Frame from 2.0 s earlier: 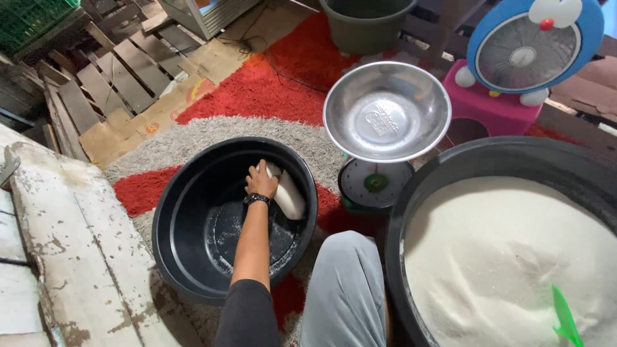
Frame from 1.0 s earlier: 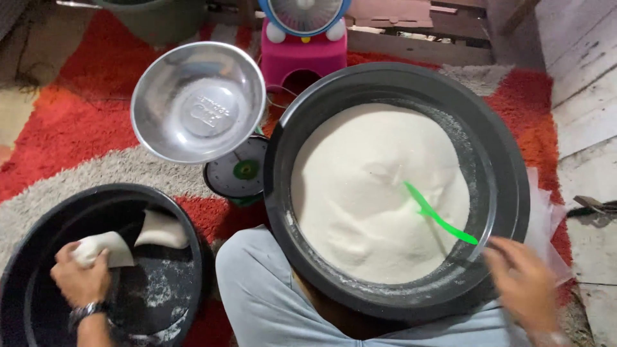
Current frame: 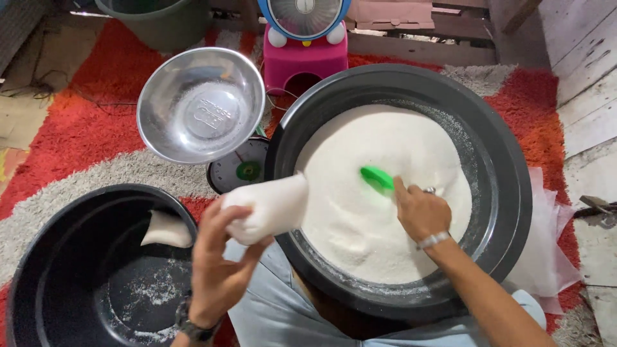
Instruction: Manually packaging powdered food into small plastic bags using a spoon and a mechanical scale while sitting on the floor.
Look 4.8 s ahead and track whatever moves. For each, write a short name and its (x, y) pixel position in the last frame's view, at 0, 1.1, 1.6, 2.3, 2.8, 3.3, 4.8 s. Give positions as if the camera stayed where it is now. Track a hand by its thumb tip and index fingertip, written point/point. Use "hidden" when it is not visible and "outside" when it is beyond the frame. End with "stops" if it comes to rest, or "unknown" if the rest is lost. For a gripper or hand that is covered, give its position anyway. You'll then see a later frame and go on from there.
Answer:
clear plastic bag of white powder: (266, 207) (384, 168) (377, 169) (381, 169) (377, 169) (380, 173) (373, 187)
green plastic scoop: (389, 184) (449, 226) stops
left hand: (270, 243)/(248, 208) (384, 182)/(385, 139) (358, 168)/(368, 154) (367, 159)/(377, 152) (362, 157)/(372, 150) (369, 160)/(375, 154) (368, 176)/(370, 172)
right hand: (403, 192)/(400, 175) (404, 194)/(410, 154) (370, 191)/(374, 151) (370, 185)/(375, 151) (374, 173)/(381, 159) (364, 182)/(380, 156) (380, 180)/(381, 171)

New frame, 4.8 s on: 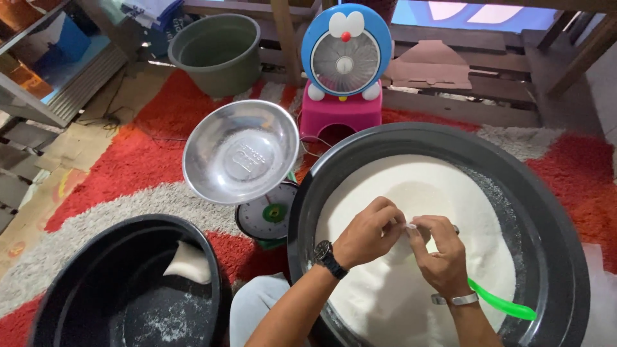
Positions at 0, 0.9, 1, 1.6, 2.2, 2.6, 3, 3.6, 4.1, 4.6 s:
clear plastic bag of white powder: (403, 239) (403, 236) (402, 237) (399, 237) (400, 236) (403, 234) (411, 238) (420, 237) (413, 242) (417, 234)
left hand: (397, 227)/(400, 223) (395, 222)/(397, 218) (396, 226)/(399, 220) (396, 225)/(400, 222) (399, 226)/(401, 223) (406, 234)/(394, 229) (402, 237)/(402, 232) (415, 239)/(412, 225) (403, 237)/(408, 232) (409, 237)/(406, 225)
right hand: (410, 233)/(412, 224) (423, 230)/(420, 221) (417, 231)/(415, 221) (415, 231)/(413, 221) (412, 232)/(411, 225) (416, 231)/(418, 225) (423, 237)/(412, 224) (434, 231)/(433, 226) (423, 240)/(425, 230) (440, 230)/(439, 223)

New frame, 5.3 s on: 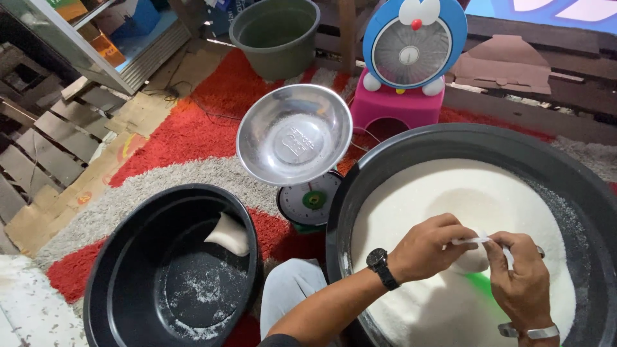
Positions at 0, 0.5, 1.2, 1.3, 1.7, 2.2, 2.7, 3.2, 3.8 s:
clear plastic bag of white powder: (472, 254) (472, 253) (498, 246) (507, 243) (485, 211) (511, 224) (505, 221) (493, 202) (463, 206)
left hand: (468, 249)/(475, 236) (468, 240)/(473, 233) (505, 237)/(514, 231) (508, 231)/(518, 220) (476, 184)/(478, 178) (434, 206)/(435, 203) (432, 201)/(433, 200) (428, 204)/(427, 206) (454, 230)/(442, 190)
right hand: (487, 246)/(495, 241) (499, 252)/(502, 243) (532, 233)/(532, 228) (551, 226)/(528, 226) (495, 249)/(504, 211) (553, 226)/(562, 227) (562, 218)/(579, 226) (538, 189)/(542, 182) (465, 174)/(482, 159)

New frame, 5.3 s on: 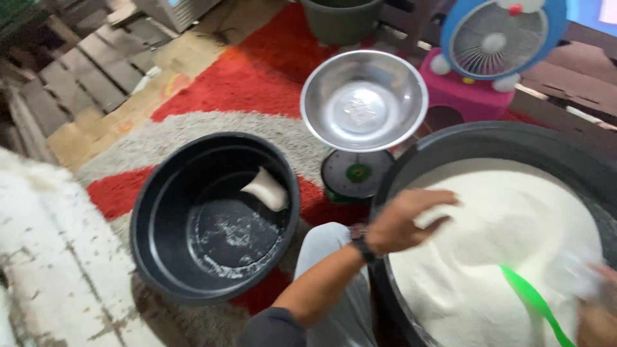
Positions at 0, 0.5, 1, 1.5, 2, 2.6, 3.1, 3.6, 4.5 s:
clear plastic bag of white powder: (266, 190) (263, 188) (279, 191) (249, 173) (508, 236) (531, 242) (529, 245) (526, 244) (534, 242)
left hand: (443, 213)/(456, 199) (270, 215)/(277, 195) (277, 207)/(274, 180) (258, 191)/(230, 158) (517, 263)/(506, 214) (519, 222)/(523, 220) (519, 227)/(535, 226) (506, 223)/(519, 219) (511, 227)/(506, 219)

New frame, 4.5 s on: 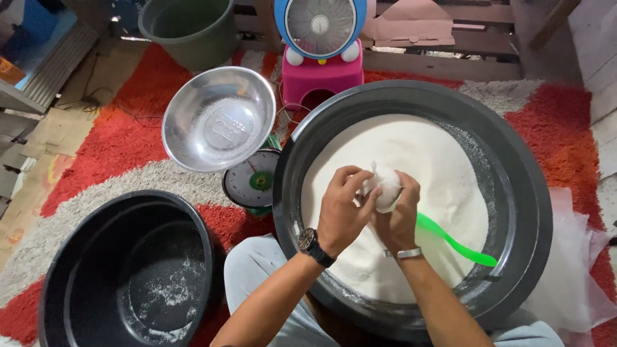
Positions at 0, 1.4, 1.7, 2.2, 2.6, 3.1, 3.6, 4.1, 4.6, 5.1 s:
clear plastic bag of white powder: (384, 187) (376, 195) (379, 195) (378, 198) (377, 197) (379, 198) (372, 201) (374, 199) (371, 196) (421, 182)
left hand: (365, 181)/(359, 176) (365, 199)/(367, 190) (368, 194)/(370, 192) (375, 200)/(375, 195) (378, 214)/(376, 200) (367, 199)/(379, 192) (360, 194)/(370, 190) (360, 204)/(368, 176) (364, 189)/(366, 164) (430, 161)/(434, 157)
right hand: (368, 198)/(383, 170) (388, 195)/(390, 194) (387, 193)/(391, 194) (387, 195)/(389, 195) (390, 195)/(388, 193) (389, 196)/(384, 183) (386, 197)/(388, 194) (400, 186)/(399, 181) (396, 180)/(388, 170) (459, 171)/(480, 155)

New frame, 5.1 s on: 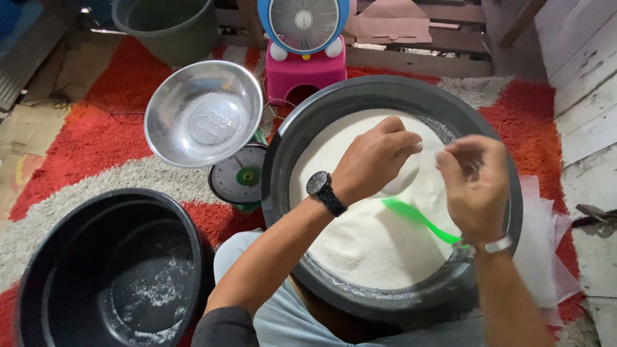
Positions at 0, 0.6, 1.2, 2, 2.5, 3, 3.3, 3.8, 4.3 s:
clear plastic bag of white powder: (405, 171) (413, 160) (420, 142) (404, 131) (394, 155) (399, 148) (374, 154) (255, 197) (359, 196)
left hand: (413, 150)/(416, 146) (370, 132)/(373, 126) (360, 148)/(361, 146) (350, 156)/(353, 156) (364, 178)/(361, 156) (344, 167)/(345, 164) (326, 144)/(324, 137) (325, 137)/(322, 133) (347, 184)/(346, 173)
right hand: (439, 160)/(458, 144) (461, 151)/(447, 147) (446, 113)/(472, 125) (406, 97)/(433, 94) (374, 98)/(401, 101) (459, 93)/(465, 105) (421, 135)/(424, 149) (357, 156)/(348, 159) (366, 182)/(362, 188)

